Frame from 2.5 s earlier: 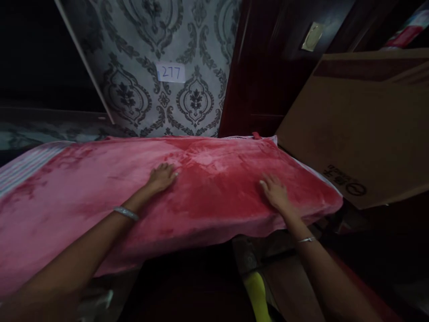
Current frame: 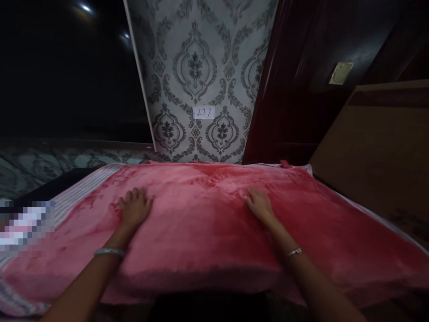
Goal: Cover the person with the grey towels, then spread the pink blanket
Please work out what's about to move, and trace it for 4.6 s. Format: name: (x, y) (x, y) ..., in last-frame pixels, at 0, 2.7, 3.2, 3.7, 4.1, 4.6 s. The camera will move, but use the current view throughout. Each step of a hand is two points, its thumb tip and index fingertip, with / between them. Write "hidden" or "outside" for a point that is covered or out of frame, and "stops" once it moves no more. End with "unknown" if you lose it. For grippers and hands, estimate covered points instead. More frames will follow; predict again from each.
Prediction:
right hand: (247, 197)/(246, 190) (211, 256)/(205, 235) (274, 269)/(264, 239) (268, 239)/(264, 222) (285, 225)/(285, 214) (333, 214)/(337, 207)

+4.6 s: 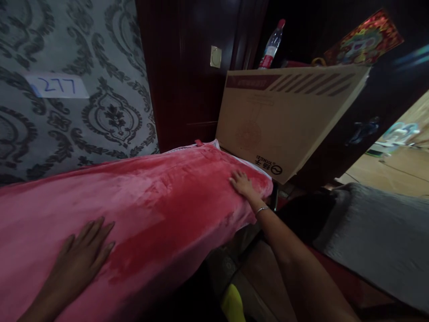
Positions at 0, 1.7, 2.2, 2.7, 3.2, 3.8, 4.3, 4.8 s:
pink plush blanket: (114, 215) (114, 215) (114, 215) (114, 215) (114, 215) (132, 229) (132, 230) (128, 222)
left hand: (106, 245)/(110, 218) outside unknown

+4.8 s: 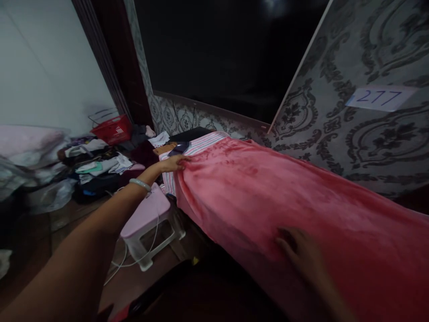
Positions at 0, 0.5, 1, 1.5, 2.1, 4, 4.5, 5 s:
pink plush blanket: (302, 210) (308, 217) (306, 221) (315, 223) (308, 237) (346, 190) (346, 198) (347, 208)
left hand: (185, 168)/(190, 162) (181, 155)/(182, 156) (182, 139)/(180, 141) (192, 121)/(187, 122) (202, 81)/(198, 78) unknown
right hand: (281, 236)/(279, 232) (274, 230)/(274, 227) (275, 227)/(269, 227) (332, 205)/(326, 209) (332, 205)/(333, 216) unknown

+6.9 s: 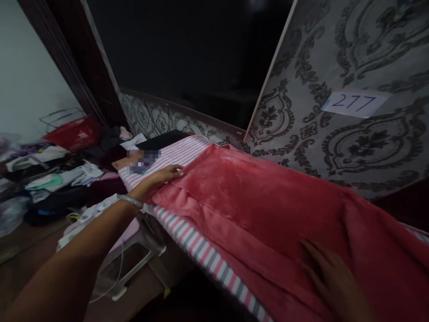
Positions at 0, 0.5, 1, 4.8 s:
pink plush blanket: (295, 224) (301, 232) (305, 240) (306, 229)
left hand: (185, 176)/(184, 171) (174, 174)/(169, 175) (171, 185)/(162, 186) (159, 104)/(157, 104)
right hand: (305, 262)/(293, 241) (330, 269)/(314, 251) (331, 286)/(320, 271) outside

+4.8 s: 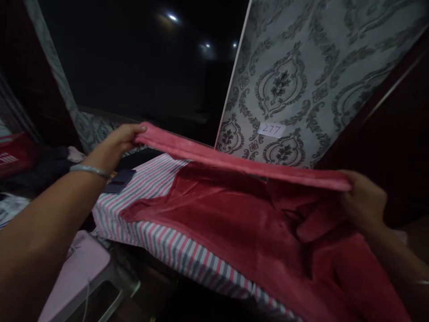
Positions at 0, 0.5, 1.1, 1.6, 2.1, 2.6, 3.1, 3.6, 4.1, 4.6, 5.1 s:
pink plush blanket: (261, 210) (255, 218) (251, 224) (238, 207) (239, 205) (243, 207) (242, 208) (241, 208) (246, 207) (252, 203) (246, 200)
left hand: (147, 130)/(145, 129) (138, 187)/(129, 193) (136, 196)/(134, 190) (242, 215)/(244, 205) (241, 216)/(242, 207) (242, 216)/(243, 208) (242, 217)/(244, 209) (270, 236)/(272, 229) (285, 235)/(296, 233) (290, 229)/(292, 229) (284, 224)/(280, 220)
right hand: (343, 185)/(333, 171) (319, 242)/(304, 223) (301, 274)/(284, 253) (312, 273)/(301, 247) (383, 279)/(383, 283) (396, 245)/(405, 254) (305, 238)/(309, 247) (267, 248)/(266, 236) outside/(365, 302) (406, 310)/(383, 285) (370, 298)/(356, 284)

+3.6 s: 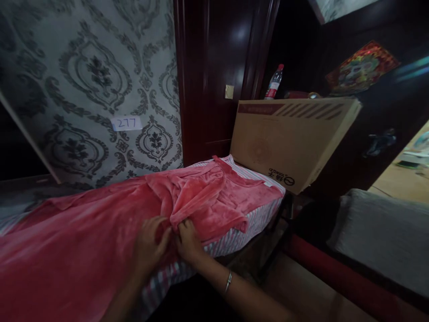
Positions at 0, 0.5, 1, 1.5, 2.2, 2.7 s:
pink plush blanket: (144, 222) (145, 218) (149, 209) (144, 211) (155, 214) (169, 210)
left hand: (165, 227)/(167, 219) (179, 214)/(186, 205) (172, 210)/(176, 207) (166, 209)/(167, 207) (153, 157)/(154, 154) (222, 144)/(220, 133)
right hand: (174, 235)/(169, 227) (230, 226)/(224, 211) (237, 198)/(230, 194) (231, 204)/(225, 203) (239, 185)/(233, 184) (265, 157)/(269, 158)

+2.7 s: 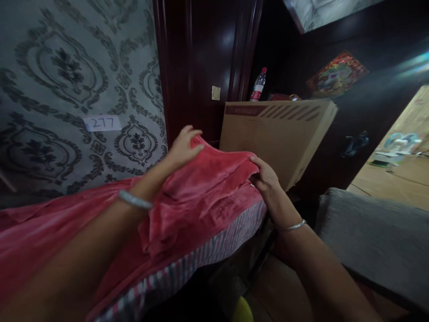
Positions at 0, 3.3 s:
pink plush blanket: (144, 219) (128, 225)
left hand: (201, 146)/(200, 135) outside

